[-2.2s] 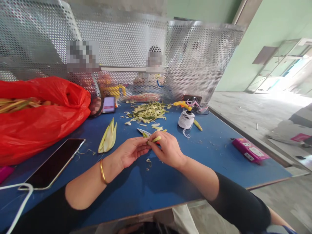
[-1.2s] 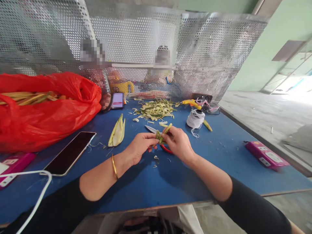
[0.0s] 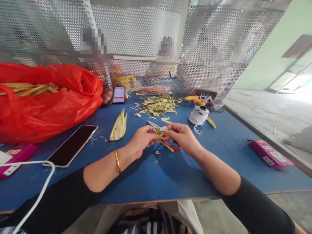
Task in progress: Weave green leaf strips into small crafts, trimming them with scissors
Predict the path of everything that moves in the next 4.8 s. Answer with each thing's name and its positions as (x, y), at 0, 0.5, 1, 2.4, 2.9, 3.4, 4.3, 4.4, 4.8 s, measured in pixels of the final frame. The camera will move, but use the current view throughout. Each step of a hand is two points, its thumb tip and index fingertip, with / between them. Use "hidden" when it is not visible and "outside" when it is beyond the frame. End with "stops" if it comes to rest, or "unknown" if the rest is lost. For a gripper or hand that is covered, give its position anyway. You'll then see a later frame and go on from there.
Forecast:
woven green leaf strips: (160, 135) (161, 138) (162, 138) (172, 144) (171, 146) (169, 148) (159, 134) (158, 131) (154, 126)
left hand: (160, 137)/(156, 134) (161, 141)/(159, 138) (161, 142)/(159, 138) (169, 151)/(171, 155) (174, 151)/(170, 156) (172, 154)/(166, 160) (165, 139)/(162, 142) (163, 135)/(162, 138) (162, 130)/(159, 132)
right hand: (162, 131)/(166, 135) (162, 137)/(165, 141) (165, 139)/(162, 132) (166, 133)/(169, 137) (165, 128)/(168, 133) (165, 126)/(167, 133) (165, 130)/(163, 135) (168, 126)/(164, 125) (153, 143)/(152, 143)

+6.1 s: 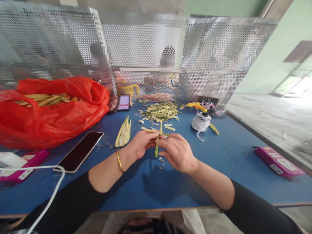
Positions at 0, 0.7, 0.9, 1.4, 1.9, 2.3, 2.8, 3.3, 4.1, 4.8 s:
woven green leaf strips: (160, 135) (157, 135) (161, 137) (165, 143) (168, 154) (170, 153) (161, 133) (162, 132) (160, 133) (163, 137)
left hand: (163, 133)/(163, 135) (164, 134)/(158, 139) (165, 132)/(161, 139) (170, 144)/(163, 148) (177, 148)/(174, 159) (178, 156)/(175, 165) (167, 134)/(168, 135) (166, 135)/(168, 135) (164, 135)/(164, 135) (167, 134)/(168, 140)
right hand: (160, 149)/(157, 144) (163, 142)/(166, 151) (164, 132)/(165, 144) (167, 131)/(171, 139) (164, 139)/(166, 145) (165, 137)/(166, 145) (178, 126)/(176, 132) (162, 142)/(165, 151) (163, 140)/(165, 148) (168, 136)/(166, 141)

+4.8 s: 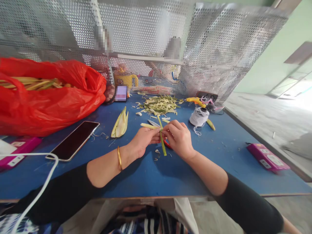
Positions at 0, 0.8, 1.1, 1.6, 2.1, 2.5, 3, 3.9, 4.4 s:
woven green leaf strips: (161, 130) (159, 130) (159, 129) (159, 129) (162, 135) (162, 135) (157, 128) (163, 137) (161, 133)
left hand: (165, 127)/(166, 133) (163, 127)/(164, 131) (159, 126)/(163, 130) (165, 128)/(160, 133) (168, 133)/(165, 140) (166, 134)/(161, 141) (162, 129)/(157, 133) (168, 137)/(164, 143) (162, 126)/(166, 136)
right hand: (166, 129)/(164, 134) (165, 129)/(168, 133) (176, 119)/(175, 115) (161, 134)/(169, 143) (165, 125)/(165, 131) (166, 123)/(166, 130) (160, 137)/(169, 145) (169, 122)/(170, 126) (171, 119)/(170, 122)

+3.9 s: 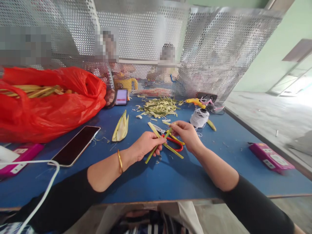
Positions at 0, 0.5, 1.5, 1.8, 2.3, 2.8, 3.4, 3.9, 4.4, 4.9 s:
woven green leaf strips: (163, 139) (162, 136) (162, 138) (163, 139) (166, 152) (158, 135) (163, 141) (163, 133) (162, 130) (158, 129)
left hand: (168, 139)/(164, 145) (162, 129)/(167, 138) (164, 139)/(165, 139) (168, 138)/(167, 141) (170, 151)/(169, 159) (161, 129)/(163, 136) (166, 141)/(164, 153) (162, 134)/(165, 139) (163, 130)/(165, 131) (163, 131)/(162, 130)
right hand: (169, 124)/(170, 128) (171, 121)/(171, 124) (166, 134)/(165, 138) (165, 135)/(166, 135) (163, 137)/(164, 138) (168, 132)/(167, 136) (160, 136)/(162, 134) (168, 134)/(166, 137) (166, 133)/(164, 137) (159, 140)/(153, 142)

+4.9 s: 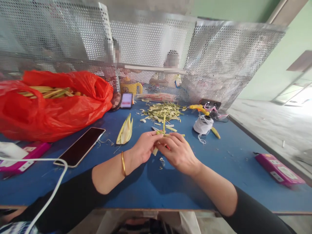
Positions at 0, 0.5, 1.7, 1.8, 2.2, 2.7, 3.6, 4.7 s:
woven green leaf strips: (163, 135) (166, 137) (168, 137) (168, 137) (164, 136) (166, 138) (165, 138) (166, 141)
left hand: (168, 137)/(167, 136) (170, 138)/(170, 136) (171, 139)/(170, 143) (173, 141)/(171, 144) (167, 136)/(166, 137) (168, 142)/(165, 140) (171, 141)/(165, 140) (167, 145)/(167, 144)
right hand: (163, 145)/(157, 146) (171, 137)/(172, 142) (170, 137)/(172, 142) (170, 137)/(172, 142) (170, 137)/(170, 138) (168, 138)/(167, 142) (169, 140)/(171, 144) (171, 142)/(172, 147)

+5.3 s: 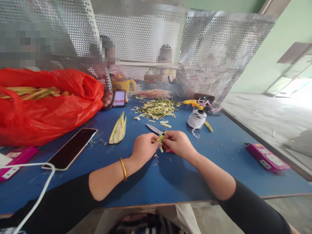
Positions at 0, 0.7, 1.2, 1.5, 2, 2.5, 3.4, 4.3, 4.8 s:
woven green leaf strips: (160, 139) (160, 138) (162, 138) (160, 136) (160, 135) (163, 142) (164, 143) (161, 135) (156, 129)
left hand: (161, 144)/(161, 144) (161, 141)/(159, 138) (161, 142)/(161, 139) (160, 138)/(159, 136) (160, 139)/(164, 138) (163, 147)/(166, 149) (169, 149)/(164, 155) (166, 139)/(163, 145) (164, 133)/(163, 132)
right hand: (165, 142)/(165, 146) (165, 140)/(167, 142) (164, 140)/(166, 143) (163, 135)/(165, 134) (161, 137)/(165, 135) (161, 136)/(164, 140) (163, 131)/(166, 136) (166, 128)/(166, 130) (153, 138)/(156, 145)

